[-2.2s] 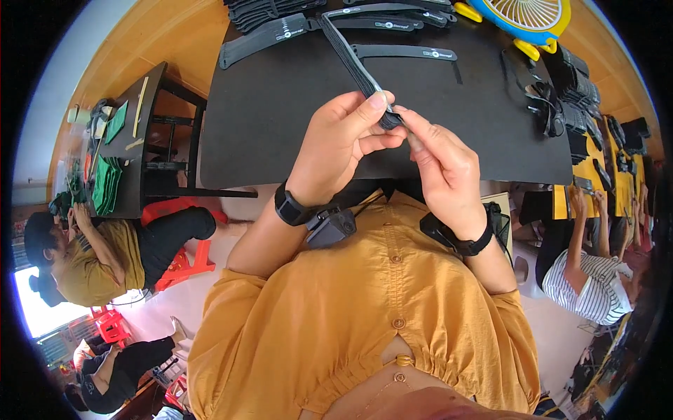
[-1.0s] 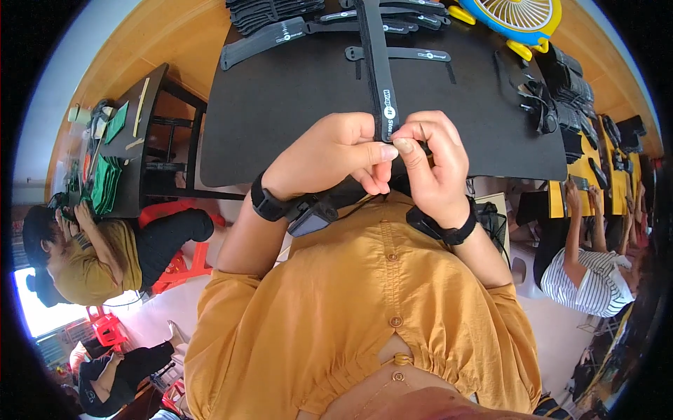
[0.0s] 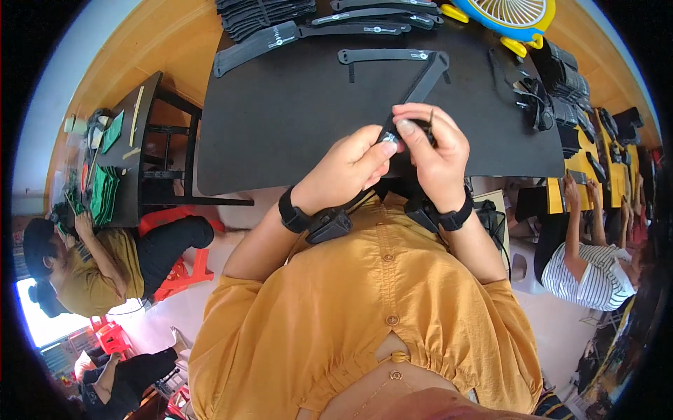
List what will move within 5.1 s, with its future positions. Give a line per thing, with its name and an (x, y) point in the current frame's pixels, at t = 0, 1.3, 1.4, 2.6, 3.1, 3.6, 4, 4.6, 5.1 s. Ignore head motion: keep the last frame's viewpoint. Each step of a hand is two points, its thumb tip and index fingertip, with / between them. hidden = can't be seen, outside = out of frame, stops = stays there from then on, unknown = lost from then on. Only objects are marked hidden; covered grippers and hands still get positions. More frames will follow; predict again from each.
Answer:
bundle of black hook-and-loop straps: (410, 103) (308, 112) (340, 112) (332, 60) (330, 58) (330, 61) (331, 59) (327, 57) (348, 60)
yellow-handled pick tool: (430, 128) (479, 139) (468, 139) (470, 68) (472, 70) (469, 71) (470, 72) hidden hidden
black strap with white logo: hidden (430, 130) (416, 135) (393, 71) stops
left hand: (389, 144)/(397, 153) (320, 101)/(340, 114) (356, 118)/(373, 127) (346, 69)/(333, 79) (345, 71)/(333, 76) (344, 73)/(331, 79) (345, 73)/(331, 78) (340, 66)/(335, 61) (347, 70)/(342, 62)
right hand: (402, 127)/(399, 112) (492, 108)/(475, 108) (477, 111)/(459, 110) (449, 70)/(454, 78) (449, 69)/(454, 77) (446, 70)/(452, 79) (448, 74)/(453, 78) (540, 94)/(536, 89) (537, 87)/(540, 78)

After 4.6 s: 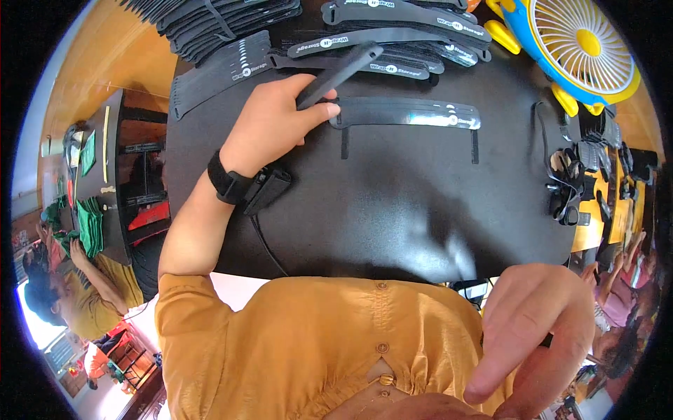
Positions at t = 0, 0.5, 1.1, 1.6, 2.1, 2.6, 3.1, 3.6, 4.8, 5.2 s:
bundle of black hook-and-loop straps: (318, 91) (348, 97) (360, 100) (360, 91) (340, 87) (342, 86) (336, 83) (331, 85) (335, 142) (413, 228)
yellow-handled pick tool: hidden hidden (423, 158) (422, 153) (426, 152) (423, 172) (422, 172) (423, 171) (468, 182) (461, 254)
left hand: (335, 110)/(329, 94) (345, 114)/(339, 98) (350, 117)/(345, 97) (353, 113)/(342, 93) (351, 112)/(333, 98) (351, 110)/(328, 101) (347, 108)/(325, 111) (345, 105)/(328, 94) (357, 164)/(342, 174) (370, 252)/(394, 238)
right hand: (521, 412)/(516, 418) outside (418, 151)/(403, 110) (419, 151)/(406, 106) (425, 152)/(413, 109) (429, 167)/(424, 125) (429, 171)/(423, 127) (430, 169)/(426, 125) (448, 187)/(460, 149) (454, 211)/(431, 207)

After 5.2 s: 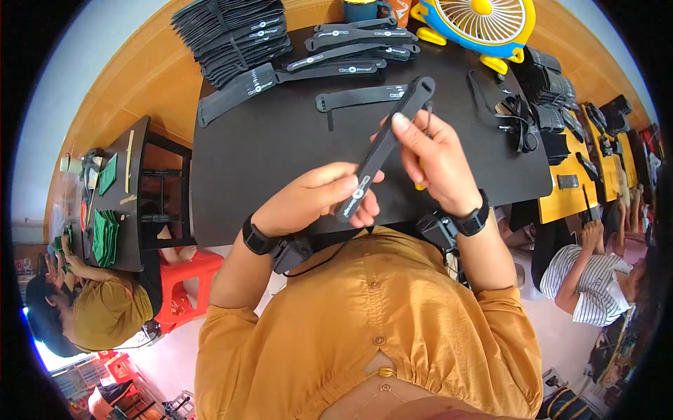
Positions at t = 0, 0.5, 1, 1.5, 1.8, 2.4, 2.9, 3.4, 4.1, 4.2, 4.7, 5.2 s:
bundle of black hook-and-loop straps: (381, 149) (323, 114) (319, 104) (332, 111) (333, 115) (321, 117) (321, 122) (320, 126) (307, 128) (307, 133) (312, 142) (327, 147)
yellow-handled pick tool: (423, 157) (508, 340) (439, 325) (387, 186) (387, 192) (384, 187) (382, 189) (382, 188) (351, 191) (357, 191) (359, 215) hidden
left hand: (354, 173)/(375, 175) (318, 151)/(343, 142) (329, 142)/(352, 126) (339, 144)/(362, 128) (339, 145)/(363, 132) (338, 149)/(356, 134) (337, 150)/(353, 137) (342, 156)/(354, 143) (325, 161)/(333, 158) (324, 159)/(333, 155) (342, 194)/(333, 199) (360, 197)/(373, 195)
right hand: (399, 119)/(389, 131) (603, 374)/(534, 388) (549, 382)/(488, 384) (394, 193)/(397, 190) (391, 197)/(394, 194) (389, 196)/(392, 191) (387, 197)/(389, 193) (385, 196)/(387, 190) (371, 199)/(354, 174) (371, 196)/(356, 172) (375, 212)/(352, 196) (378, 204)/(368, 179)

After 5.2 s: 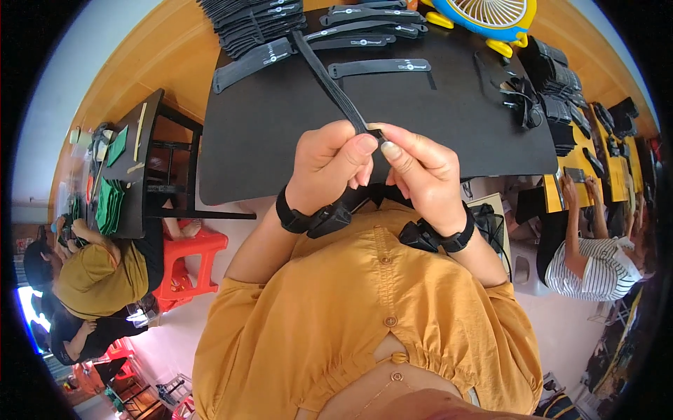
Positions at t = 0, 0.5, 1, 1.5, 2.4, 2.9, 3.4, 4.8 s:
bundle of black hook-and-loop straps: (339, 94) (354, 99) (349, 110) (373, 150) (341, 150) (317, 120) (356, 124) (327, 71)
yellow-handled pick tool: hidden hidden hidden (411, 157) (448, 128) (449, 126) (445, 115) (456, 74)
black strap with white logo: hidden hidden hidden (391, 146) (418, 108) (398, 141) (386, 129) (385, 82)
left hand: (369, 140)/(381, 143) (370, 134)/(367, 159) (364, 149)/(363, 172) (366, 162)/(361, 125) (350, 154)/(359, 153) (335, 119)/(352, 118) (366, 132)/(359, 124) (341, 84)/(327, 91)
right hand: (386, 152)/(376, 129) (392, 134)/(382, 122) (379, 139)/(379, 135) (403, 110)/(394, 120) (452, 84)/(436, 83) (413, 145)/(400, 136) (412, 120)/(408, 119) (433, 80)/(441, 86)

